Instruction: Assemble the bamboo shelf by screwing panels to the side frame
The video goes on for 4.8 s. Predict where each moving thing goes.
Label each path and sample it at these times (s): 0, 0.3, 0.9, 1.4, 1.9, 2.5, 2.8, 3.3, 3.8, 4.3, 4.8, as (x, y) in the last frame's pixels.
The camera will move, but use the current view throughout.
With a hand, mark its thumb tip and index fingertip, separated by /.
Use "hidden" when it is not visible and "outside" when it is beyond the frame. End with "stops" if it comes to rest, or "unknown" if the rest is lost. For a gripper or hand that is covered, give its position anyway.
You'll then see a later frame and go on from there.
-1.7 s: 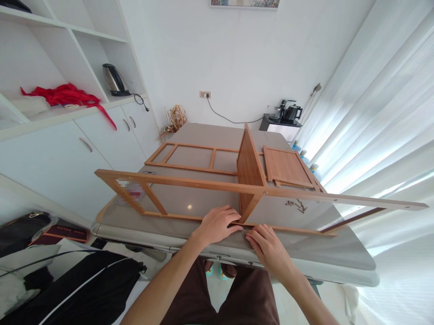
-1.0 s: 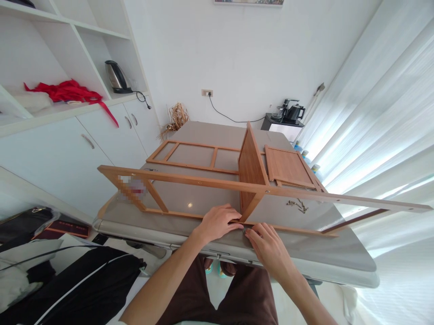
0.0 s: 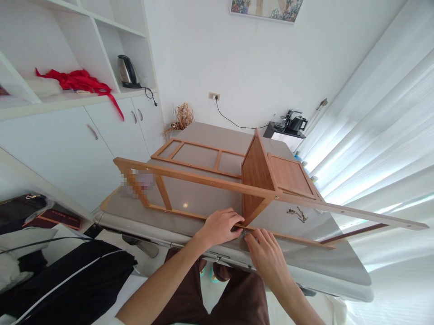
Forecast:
left hand: (241, 229)/(242, 223) (242, 229)/(244, 212) stops

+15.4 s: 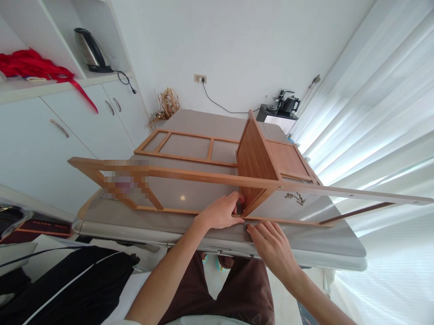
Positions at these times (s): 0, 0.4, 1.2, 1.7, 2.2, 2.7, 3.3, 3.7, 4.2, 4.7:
small metal hex key: (245, 226) (244, 225) (258, 232) (254, 229) (246, 225) (244, 222) (246, 227) stops
right hand: (254, 234)/(248, 229) (254, 234)/(248, 231) (257, 235)/(253, 235) (257, 235)/(251, 235) (250, 231)/(246, 235) (246, 230)/(241, 232) (253, 229)/(255, 230) (251, 228)/(255, 231) (252, 231)/(248, 234) (254, 232)/(250, 234)

